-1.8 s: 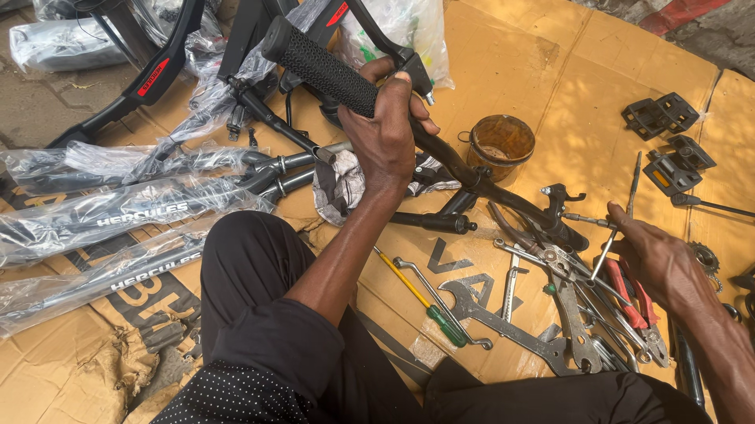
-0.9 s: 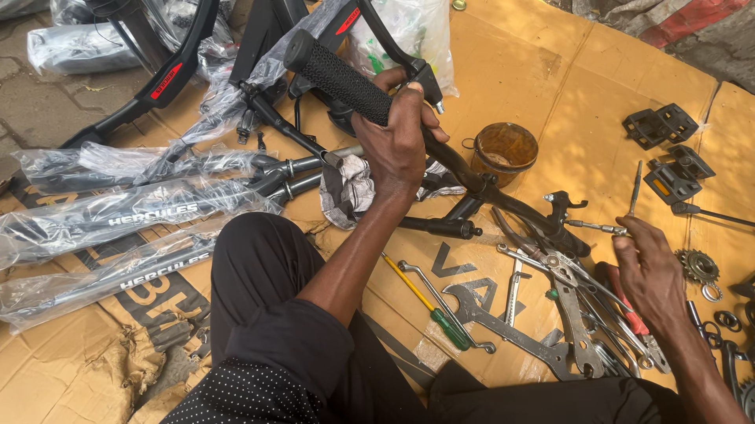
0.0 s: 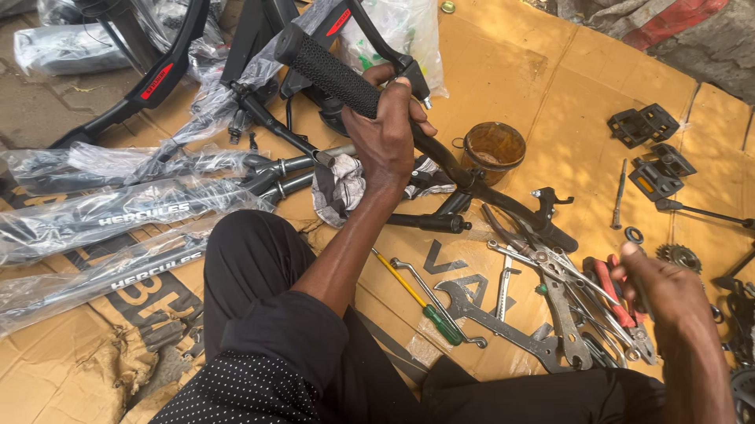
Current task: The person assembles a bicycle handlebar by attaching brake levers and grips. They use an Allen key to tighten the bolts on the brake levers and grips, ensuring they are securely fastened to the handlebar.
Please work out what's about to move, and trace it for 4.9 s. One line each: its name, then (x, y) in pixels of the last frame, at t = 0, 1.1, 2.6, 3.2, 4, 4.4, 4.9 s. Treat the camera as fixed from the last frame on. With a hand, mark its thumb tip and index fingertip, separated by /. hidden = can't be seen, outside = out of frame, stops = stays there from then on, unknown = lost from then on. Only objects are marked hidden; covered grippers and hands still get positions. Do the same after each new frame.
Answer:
black handlebar with grips and brake levers: (466, 180) (477, 173) (504, 182) (506, 176) (497, 171) stops
silver offset ring spanner: (438, 302) (438, 302) (438, 302) (438, 302) (441, 314) (490, 301) (533, 292)
left hand: (398, 83)/(400, 66) (406, 76)/(405, 60) (383, 99)/(388, 118) (516, 195)/(512, 180) (506, 183)/(498, 172) (506, 178)/(500, 166) (502, 180)/(493, 175)
right hand: (628, 244)/(624, 266) (437, 345)/(452, 320) (652, 245)/(661, 233) (656, 238)/(688, 203) (437, 313)/(443, 307) (492, 295)/(486, 296) (551, 308)/(530, 312)

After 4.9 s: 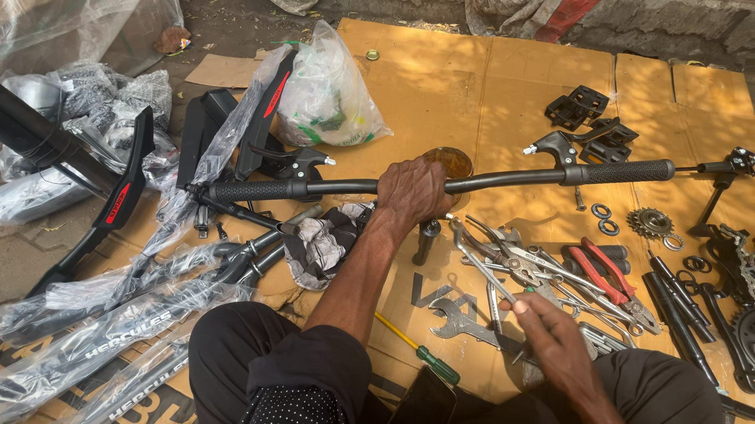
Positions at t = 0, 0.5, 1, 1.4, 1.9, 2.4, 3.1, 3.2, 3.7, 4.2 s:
black handlebar with grips and brake levers: (431, 185) (430, 188) (428, 186) (431, 191) (440, 187) (441, 187) (446, 187) (450, 184) (447, 190) (443, 192)
silver offset ring spanner: (500, 291) (625, 115) (576, 165) (598, 152) (543, 168) (361, 157) (367, 108) (366, 158) (368, 151) (428, 247)
left hand: (438, 194)/(430, 192) (439, 194)/(431, 190) (442, 191)/(432, 191) (444, 193)/(432, 190) (447, 191)/(439, 187) (446, 194)/(429, 190) (445, 194)/(427, 193) (446, 194)/(428, 194) (449, 193)/(430, 194) (459, 190)/(438, 195)
right hand: (519, 303)/(503, 311) (635, 156)/(628, 164) (606, 169)/(609, 187) (615, 170)/(612, 186) (557, 187)/(544, 197) (362, 164)/(377, 176) (374, 161)/(383, 176) (370, 163)/(384, 174) (372, 176)/(383, 183) (439, 280)/(433, 277)

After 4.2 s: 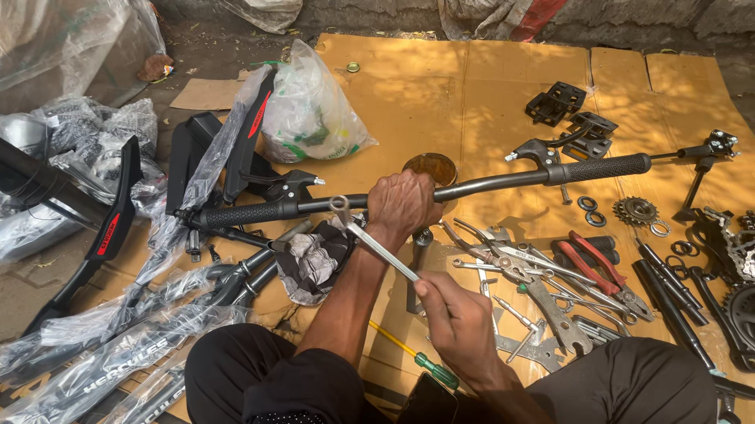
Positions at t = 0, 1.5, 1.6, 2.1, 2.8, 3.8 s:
black handlebar with grips and brake levers: (425, 197) (400, 203) (396, 205) (425, 233) stops
T-handle Allen socket wrench: (523, 323) (527, 310) (530, 297) (530, 293) (569, 210) (539, 222)
silver offset ring spanner: (392, 259) (526, 299) stops
left hand: (440, 194)/(421, 199) (417, 209)/(413, 201) (412, 211)/(408, 207) (440, 232)/(437, 239) (442, 235)/(437, 240) (437, 232)/(430, 240)
right hand: (422, 286)/(417, 283) (515, 326)/(509, 322) (522, 299)/(516, 296) (526, 277)/(526, 269) (564, 222)/(563, 216) (546, 232)/(532, 210)

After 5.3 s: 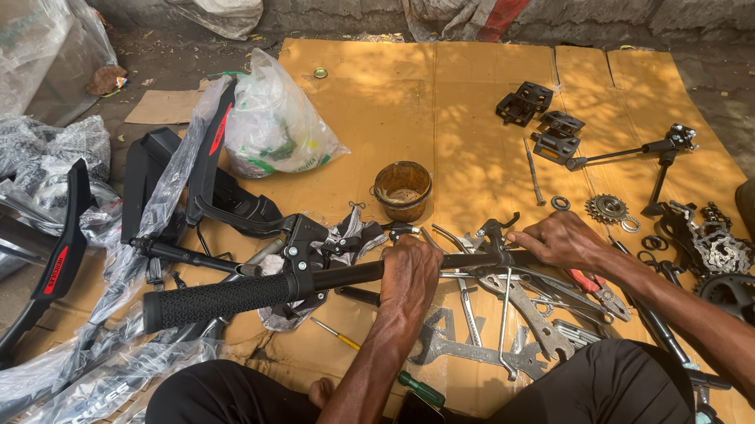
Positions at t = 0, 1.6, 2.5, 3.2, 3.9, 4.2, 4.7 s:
black handlebar with grips and brake levers: (413, 266) (408, 262) (413, 261) (410, 247) (441, 157) (507, 128) hidden
T-handle Allen socket wrench: hidden (372, 217) (343, 250) (481, 308) stops
left hand: (420, 251)/(412, 260) (394, 208)/(417, 177) (455, 263)/(454, 263) (422, 248)/(422, 249) (443, 156)/(456, 147) (397, 188)/(413, 144) (297, 256)/(293, 246)
right hand: (516, 238)/(541, 250) (389, 259)/(331, 244) (333, 218)/(355, 250) (513, 288)/(534, 238) (544, 316)/(554, 312) (556, 300)/(571, 300) (555, 306)/(567, 303)

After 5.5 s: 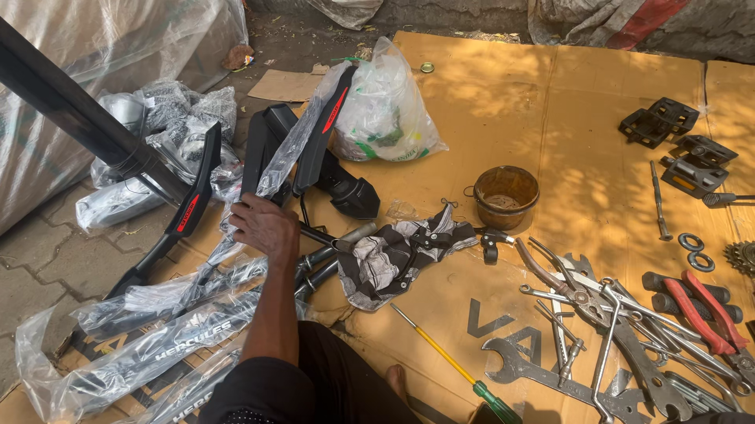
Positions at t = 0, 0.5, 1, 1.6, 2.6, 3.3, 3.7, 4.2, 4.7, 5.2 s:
black handlebar with plastic wrap: (257, 214) (261, 194) (332, 217) (420, 214) (451, 182) (437, 210) (431, 212) (426, 208) stops
black brake lever: (490, 239) (490, 239) (490, 239) (490, 239) (490, 239) (490, 239) (490, 239) (490, 239) (542, 242) (633, 248)
left hand: (279, 217)/(254, 206) (203, 233)/(195, 240) (346, 225)/(346, 191) (465, 181)/(451, 167) (482, 181)/(487, 158) (631, 249)/(602, 148) (502, 255)/(506, 172) (544, 204)/(529, 202) (531, 207)/(520, 197) (517, 200)/(507, 198)
right hand: (642, 346)/(642, 336) (570, 355)/(562, 341) (507, 358)/(493, 318) (540, 273)/(564, 212) outside (655, 144)/(681, 146) (664, 140)/(687, 142) (639, 183)/(661, 166) (458, 236)/(456, 221) (635, 244)/(610, 216)

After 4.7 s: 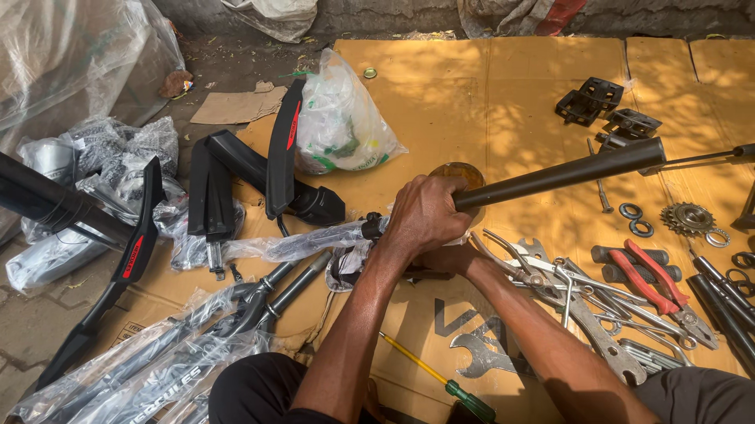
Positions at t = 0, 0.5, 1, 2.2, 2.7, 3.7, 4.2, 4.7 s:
black handlebar with plastic wrap: (375, 226) (371, 225) (368, 229) (364, 225) (363, 226) (366, 228) (367, 230) (361, 232)
black brake lever: (489, 242) (566, 239) (621, 92) (431, 161) (428, 159) (434, 163) (436, 172) (429, 174)
black rubber grip: (630, 256) (630, 256) (630, 256) (611, 254) (570, 221) (445, 235) hidden hidden
left hand: (472, 209)/(462, 201) (458, 204)/(449, 203) (457, 203)/(450, 200) (461, 203)/(454, 193) (458, 205)/(457, 191) (458, 214)/(444, 200) (455, 224)/(437, 215) (449, 229)/(429, 223)
right hand: (416, 242)/(412, 228) (569, 234)/(545, 208) (642, 25)/(581, 79) (578, 255)/(577, 250) (586, 209)/(590, 189) (458, 228)/(465, 213) (434, 207)/(440, 183) (453, 226)/(464, 196)

